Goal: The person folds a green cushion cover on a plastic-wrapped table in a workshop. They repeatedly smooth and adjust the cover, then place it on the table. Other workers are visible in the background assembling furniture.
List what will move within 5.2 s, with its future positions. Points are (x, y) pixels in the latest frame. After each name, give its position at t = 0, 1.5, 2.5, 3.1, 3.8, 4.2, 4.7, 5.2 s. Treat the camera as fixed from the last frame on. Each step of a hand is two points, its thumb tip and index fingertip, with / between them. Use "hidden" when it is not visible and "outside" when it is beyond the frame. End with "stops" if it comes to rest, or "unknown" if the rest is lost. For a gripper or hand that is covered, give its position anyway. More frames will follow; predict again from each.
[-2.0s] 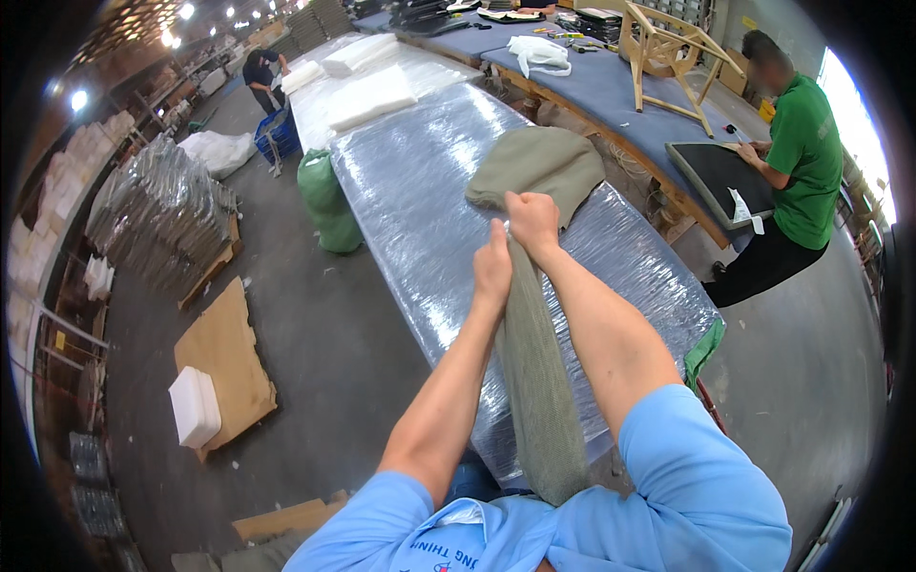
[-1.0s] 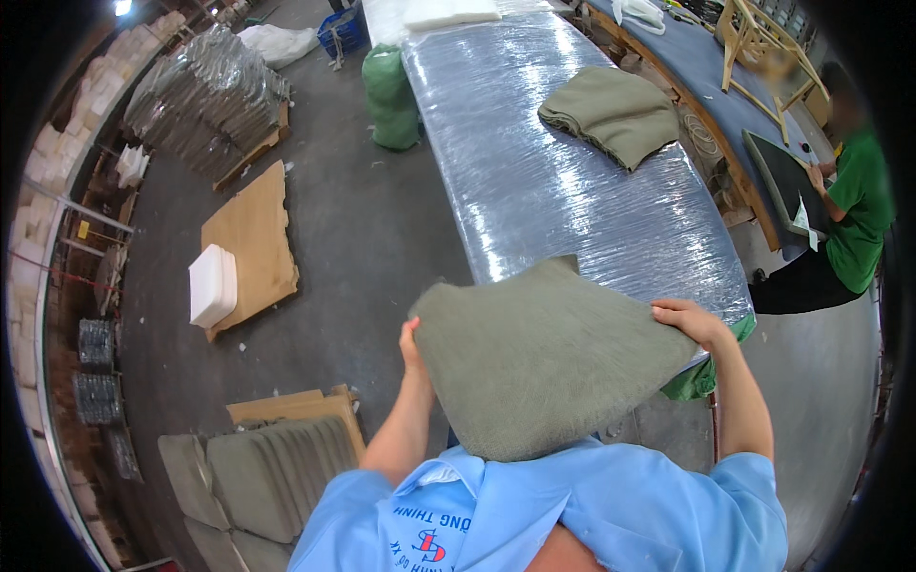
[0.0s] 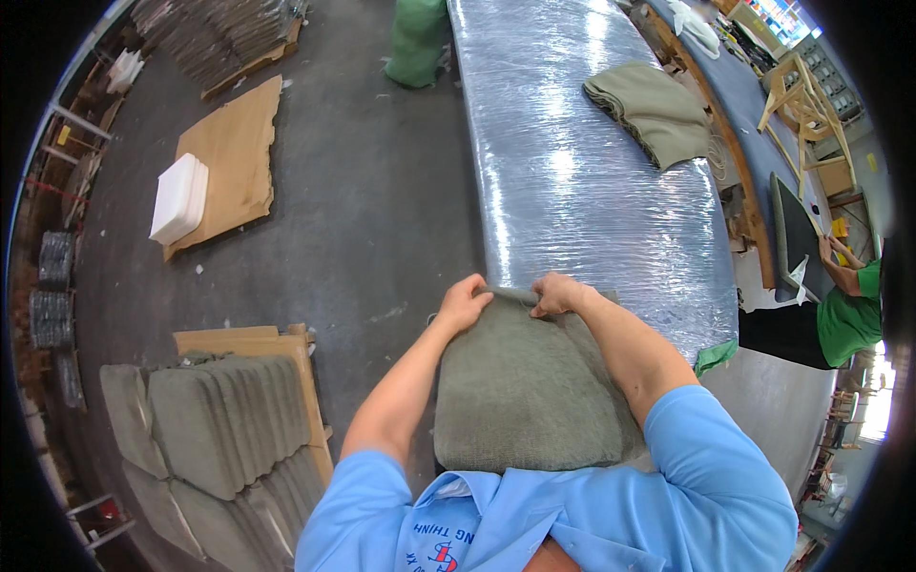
left hand: (498, 294)/(489, 291) (521, 285)/(501, 291) (512, 277)/(498, 291) (507, 284)/(486, 299) (499, 275)/(479, 287) stops
right hand: (536, 306)/(537, 283) (537, 290)/(550, 298) (539, 285)/(543, 293) (548, 283)/(555, 294) (562, 301)/(568, 297) (569, 289)/(575, 298) (567, 283)/(573, 290) (571, 282)/(576, 294)

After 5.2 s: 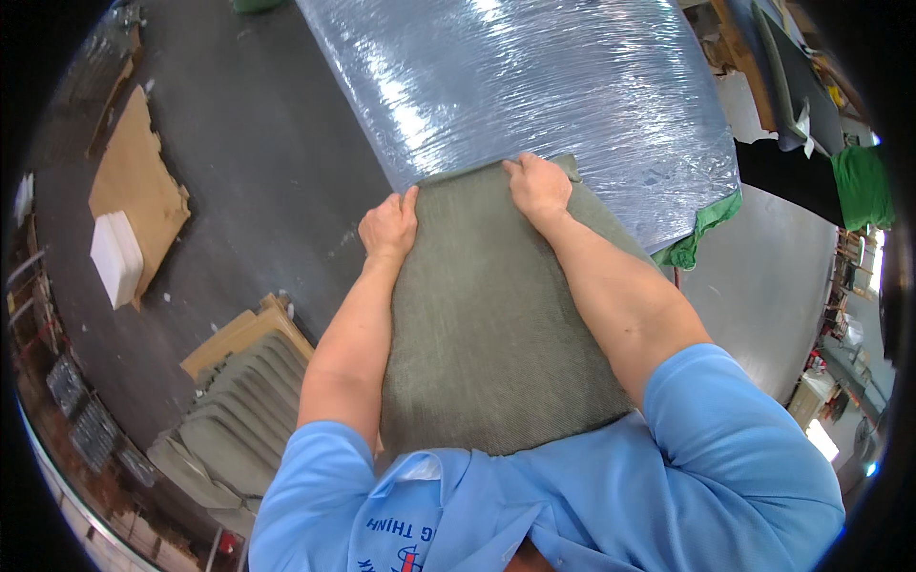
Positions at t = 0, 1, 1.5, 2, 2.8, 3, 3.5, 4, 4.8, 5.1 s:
olive green fabric-covered cushion: (490, 315) (542, 332) (569, 263) (508, 277) (580, 267) (542, 273) (493, 246) (539, 253) (517, 251) (537, 229)
left hand: (416, 185)/(402, 210) (328, 379)/(357, 351) (274, 328)/(306, 303) (261, 341)/(326, 280) (543, 158)/(536, 83) (504, 328)/(505, 210) (445, 340)/(454, 227) (479, 342)/(502, 220) (467, 385)/(462, 269) (501, 301)/(497, 182)
right hand: (509, 161)/(522, 172) (706, 244)/(684, 239) (416, 369)/(394, 276) (699, 173)/(666, 169) (598, 399)/(610, 301) (645, 365)/(595, 237) (583, 300)/(554, 202) (619, 294)/(591, 200) (552, 391)/(551, 271) (636, 243)/(589, 155)

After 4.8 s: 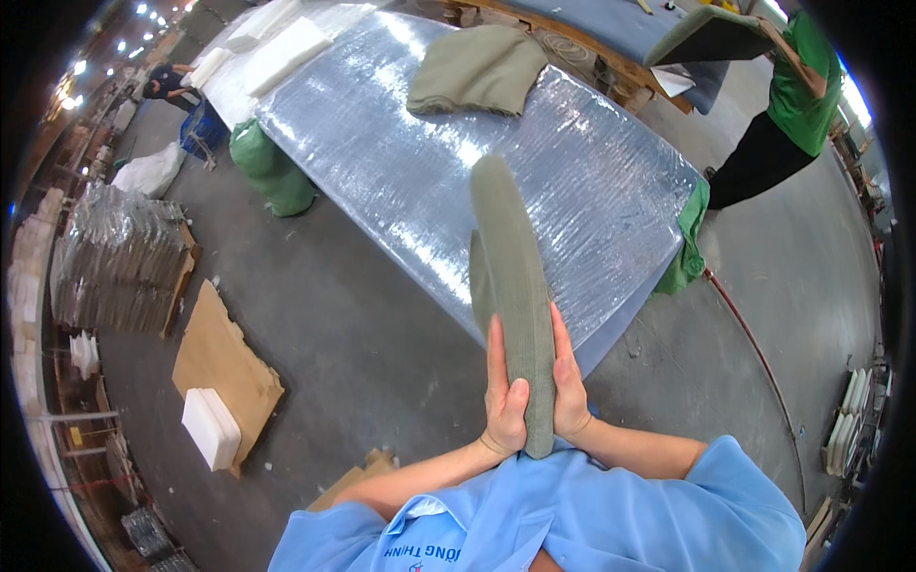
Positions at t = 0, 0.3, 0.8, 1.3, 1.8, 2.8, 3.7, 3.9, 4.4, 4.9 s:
olive green fabric-covered cushion: (515, 293) (522, 279) (509, 281) (525, 290) (517, 271) (524, 269) (533, 285) (534, 291) (540, 258) (533, 236)
left hand: (521, 381)/(495, 321) (515, 319)/(492, 267) (479, 261)/(472, 224) (499, 276)/(498, 256) (454, 203)/(464, 193) (480, 139)/(476, 123) (487, 203)/(497, 218) (480, 204)/(495, 221) (501, 190)/(485, 143) (506, 169)/(485, 143)
right hand: (570, 356)/(551, 304) (572, 253)/(539, 230) (546, 216)/(516, 203) (537, 249)/(517, 249) (531, 181)/(507, 180) (507, 122)/(483, 119) (523, 191)/(493, 203) (520, 189)/(492, 205) (556, 172)/(518, 125) (528, 152)/(520, 124)

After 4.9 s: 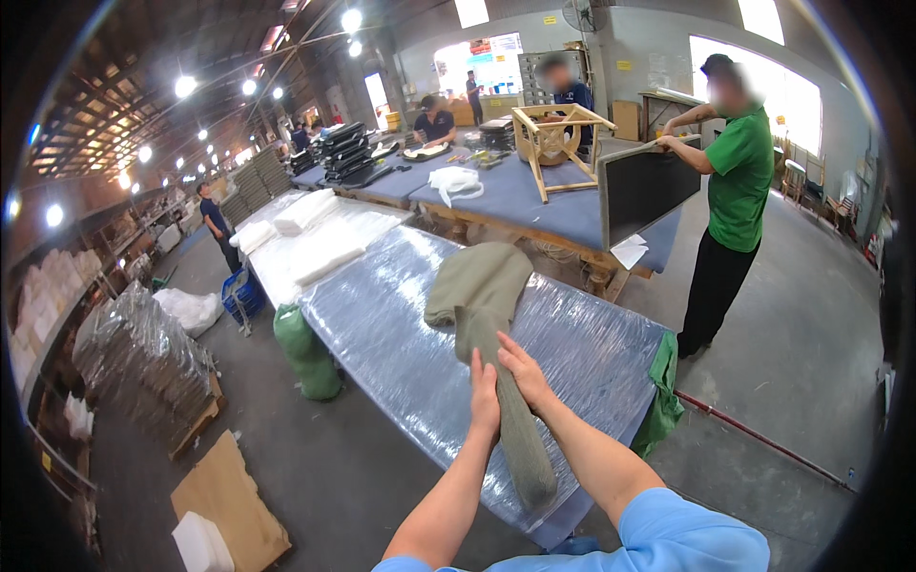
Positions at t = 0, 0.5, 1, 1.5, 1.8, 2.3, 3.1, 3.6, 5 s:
left hand: (488, 364)/(476, 348) (500, 380)/(497, 370) (498, 413)/(499, 408) (488, 332)/(480, 329) (470, 318)/(478, 320) (482, 317)/(487, 319) (462, 317)/(472, 324) (463, 317)/(474, 325) (463, 283)/(470, 307)
right hand: (501, 351)/(497, 333) (516, 349)/(512, 331) (510, 345)/(508, 326) (511, 301)/(509, 299) (502, 303)/(501, 314) (496, 297)/(498, 312) (483, 303)/(484, 314) (486, 302)/(481, 307) (486, 306)/(480, 320)

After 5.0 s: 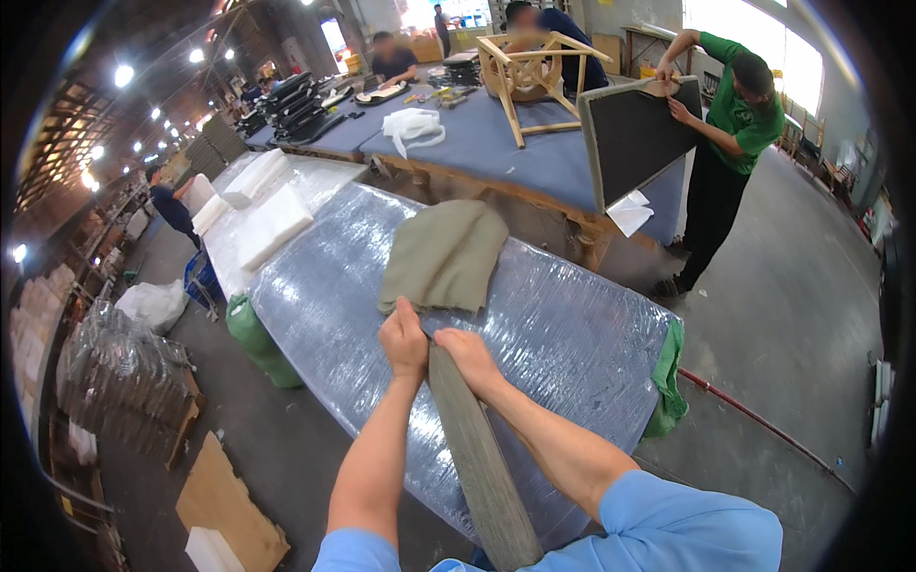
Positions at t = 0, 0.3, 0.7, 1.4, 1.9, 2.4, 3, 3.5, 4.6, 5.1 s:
olive green fabric-covered cushion: (477, 455) (469, 455) (470, 439) (492, 444) (487, 451) (473, 441) (475, 440) (471, 439) (470, 450) (447, 487)
left hand: (401, 296)/(416, 323) (414, 295)/(424, 327) (419, 357)/(426, 341) (467, 323)/(475, 332) (452, 326)/(462, 335) (428, 372)/(435, 339) (415, 324)/(425, 335) (434, 322)/(454, 331) (415, 322)/(436, 346) (346, 392)/(374, 395)
right hand: (436, 330)/(431, 347) (437, 323)/(433, 337) (456, 306)/(454, 310) (448, 278)/(467, 299) (438, 279)/(456, 298) (458, 323)/(457, 320) (468, 308)/(465, 318) (469, 305)/(469, 316) (439, 289)/(446, 312) (446, 452)/(442, 410)

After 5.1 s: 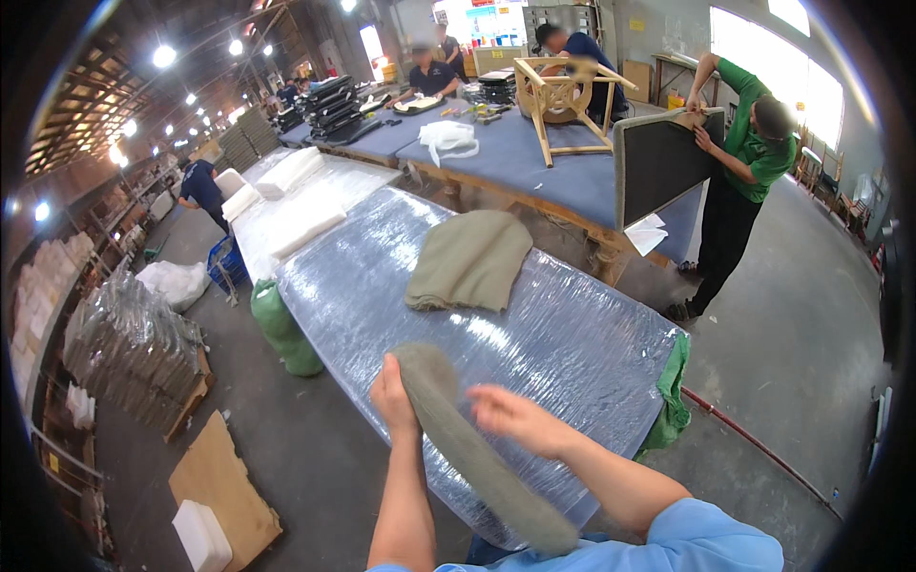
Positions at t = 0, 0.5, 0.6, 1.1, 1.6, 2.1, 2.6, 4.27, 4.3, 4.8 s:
olive green fabric-covered cushion: (472, 455) (507, 504) (514, 513) (507, 550) (498, 559) (501, 542) (518, 537) (516, 525) stops
left hand: (391, 354)/(416, 361) (379, 441)/(407, 450) (378, 457)/(406, 454) (425, 512)/(437, 503) (425, 519)/(430, 518) (416, 501)/(430, 497) (434, 538)/(426, 511) (424, 537)/(420, 512) stops
right hand: (479, 414)/(478, 381) (529, 520)/(504, 460) (541, 529)/(511, 472) (546, 571)/(511, 531) outside/(511, 546) (542, 569)/(508, 528) (543, 571)/(512, 523) (393, 492)/(418, 505) (392, 490)/(417, 503) (404, 503)/(424, 503)

